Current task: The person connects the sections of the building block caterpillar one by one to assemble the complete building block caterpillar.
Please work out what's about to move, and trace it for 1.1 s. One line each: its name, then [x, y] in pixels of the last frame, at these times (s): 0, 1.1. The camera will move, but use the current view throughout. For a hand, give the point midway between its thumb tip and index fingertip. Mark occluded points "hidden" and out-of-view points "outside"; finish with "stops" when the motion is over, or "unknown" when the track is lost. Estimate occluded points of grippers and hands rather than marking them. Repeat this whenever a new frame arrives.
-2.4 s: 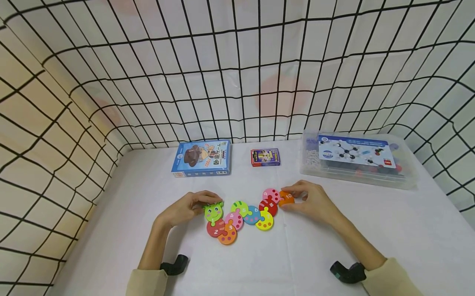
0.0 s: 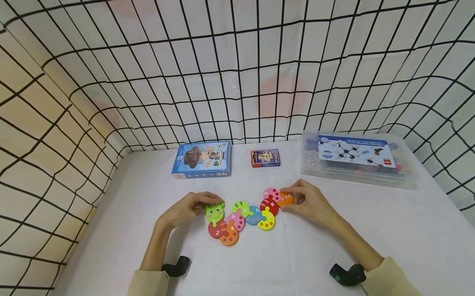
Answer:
right hand: [285, 200] [291, 207]

